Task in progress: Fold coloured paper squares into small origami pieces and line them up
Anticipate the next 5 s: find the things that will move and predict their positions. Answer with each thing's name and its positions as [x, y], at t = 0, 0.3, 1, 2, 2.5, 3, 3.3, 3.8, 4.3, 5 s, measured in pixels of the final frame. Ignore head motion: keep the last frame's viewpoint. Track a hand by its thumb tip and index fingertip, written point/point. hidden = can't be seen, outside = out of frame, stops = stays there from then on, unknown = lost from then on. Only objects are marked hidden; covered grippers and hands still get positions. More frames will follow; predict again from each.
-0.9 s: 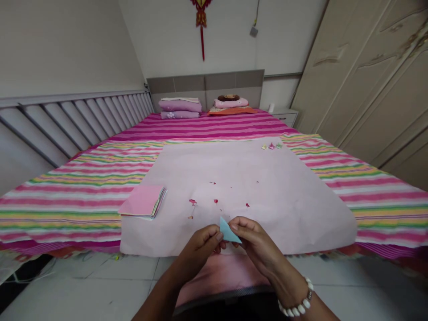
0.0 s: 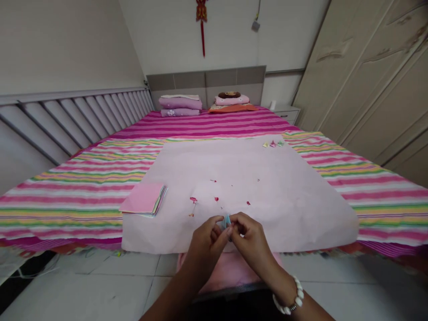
light blue origami piece: [226, 221] [224, 227] [229, 227] [222, 223] [227, 225] [224, 233] [228, 234] [229, 221] [228, 225] [228, 230]
left hand: [229, 228]/[228, 221] [224, 230]/[231, 224] [225, 229]/[233, 219] [227, 223]/[229, 226] [233, 219]/[230, 226] [227, 216]/[224, 231] [229, 218]/[227, 235] [226, 217]/[227, 219] [223, 225]/[221, 223] [228, 232]/[224, 229]
right hand: [227, 226]/[223, 225] [226, 228]/[218, 225] [231, 224]/[231, 220] [226, 228]/[229, 228] [220, 231]/[226, 240] [226, 227]/[229, 243] [232, 224]/[234, 242] [227, 227]/[233, 238] [230, 230]/[233, 221] [230, 231]/[231, 224]

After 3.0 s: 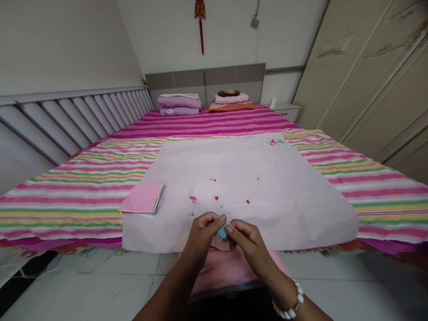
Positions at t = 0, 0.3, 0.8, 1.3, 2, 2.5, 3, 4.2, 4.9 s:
light blue origami piece: [223, 232] [227, 234] [228, 220] [227, 224] [227, 229] [227, 229] [228, 230] [227, 224] [227, 216]
left hand: [226, 215]/[223, 230] [228, 217]/[226, 234] [225, 216]/[226, 219] [222, 225]/[220, 222] [227, 231]/[223, 229] [229, 230]/[226, 229] [227, 230]/[228, 226] [228, 225]/[221, 213] [231, 220]/[228, 218]
right hand: [225, 226]/[228, 243] [231, 223]/[233, 241] [226, 226]/[232, 237] [229, 229]/[233, 220] [229, 230]/[231, 223] [227, 231]/[230, 227] [231, 228]/[234, 228] [230, 225]/[235, 216] [232, 218]/[237, 208]

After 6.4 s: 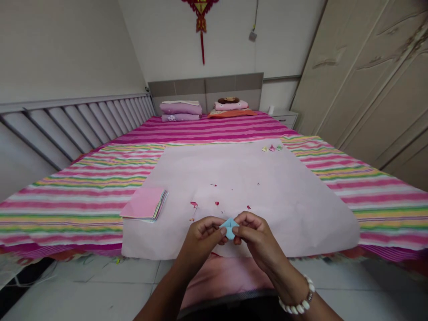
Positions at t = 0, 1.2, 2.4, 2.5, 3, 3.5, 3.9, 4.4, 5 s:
light blue origami piece: [229, 227] [227, 228] [226, 230] [225, 229] [228, 217] [231, 206] [227, 195] [226, 198] [226, 199]
left hand: [229, 230]/[230, 227] [229, 232]/[224, 221] [225, 220]/[221, 233] [223, 218]/[223, 233] [221, 211]/[222, 215] [229, 205]/[233, 204] [224, 194]/[227, 195] [224, 197]/[226, 199] [221, 197]/[221, 196]
right hand: [232, 229]/[234, 228] [229, 232]/[230, 233] [229, 223]/[231, 233] [229, 222]/[230, 231] [233, 212]/[234, 215] [232, 199]/[235, 206] [229, 194]/[230, 192] [229, 196]/[228, 198] [232, 196]/[230, 197]

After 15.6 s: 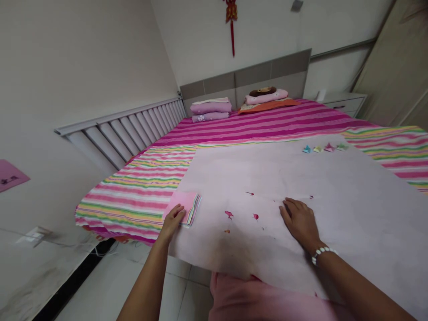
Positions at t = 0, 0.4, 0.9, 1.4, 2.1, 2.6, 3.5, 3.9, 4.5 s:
pink paper square: [181, 206] [181, 206] [181, 206] [181, 206] [180, 206] [171, 199] [265, 249] [280, 266] [281, 280]
left hand: [186, 209]/[185, 207] [189, 212]/[185, 207] [188, 210]/[185, 207] [190, 214]/[185, 207] [188, 214]/[185, 207] [171, 205]/[170, 206] [228, 222]/[234, 218] [261, 251]/[260, 236] [256, 255]/[258, 248]
right hand: [282, 206]/[282, 202] [282, 206]/[282, 203] [282, 206]/[282, 202] [282, 206]/[282, 202] [282, 206]/[282, 202] [282, 206]/[281, 202] [286, 237]/[272, 223] [294, 246]/[284, 235] [314, 272]/[307, 256]

